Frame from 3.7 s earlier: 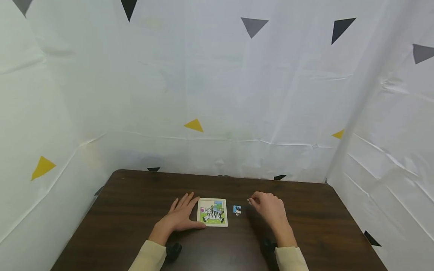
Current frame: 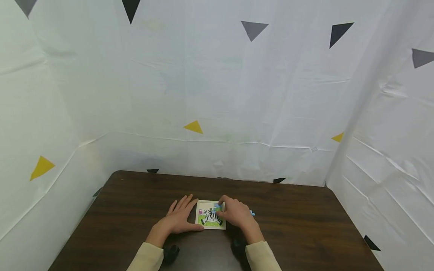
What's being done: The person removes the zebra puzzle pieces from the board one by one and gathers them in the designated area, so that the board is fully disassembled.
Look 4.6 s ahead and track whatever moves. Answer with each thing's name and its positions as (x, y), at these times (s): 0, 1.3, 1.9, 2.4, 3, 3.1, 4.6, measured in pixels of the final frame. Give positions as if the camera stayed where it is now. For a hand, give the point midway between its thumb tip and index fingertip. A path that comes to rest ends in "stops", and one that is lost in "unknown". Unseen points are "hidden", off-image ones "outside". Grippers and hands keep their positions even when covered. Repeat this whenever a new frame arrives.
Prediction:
blue and green corner puzzle piece: (218, 207) (219, 208) (223, 208) (229, 208) (244, 207) (247, 207) (261, 214)
right hand: (219, 205) (220, 205) (223, 205) (230, 207) (245, 205) (248, 206) (262, 212)

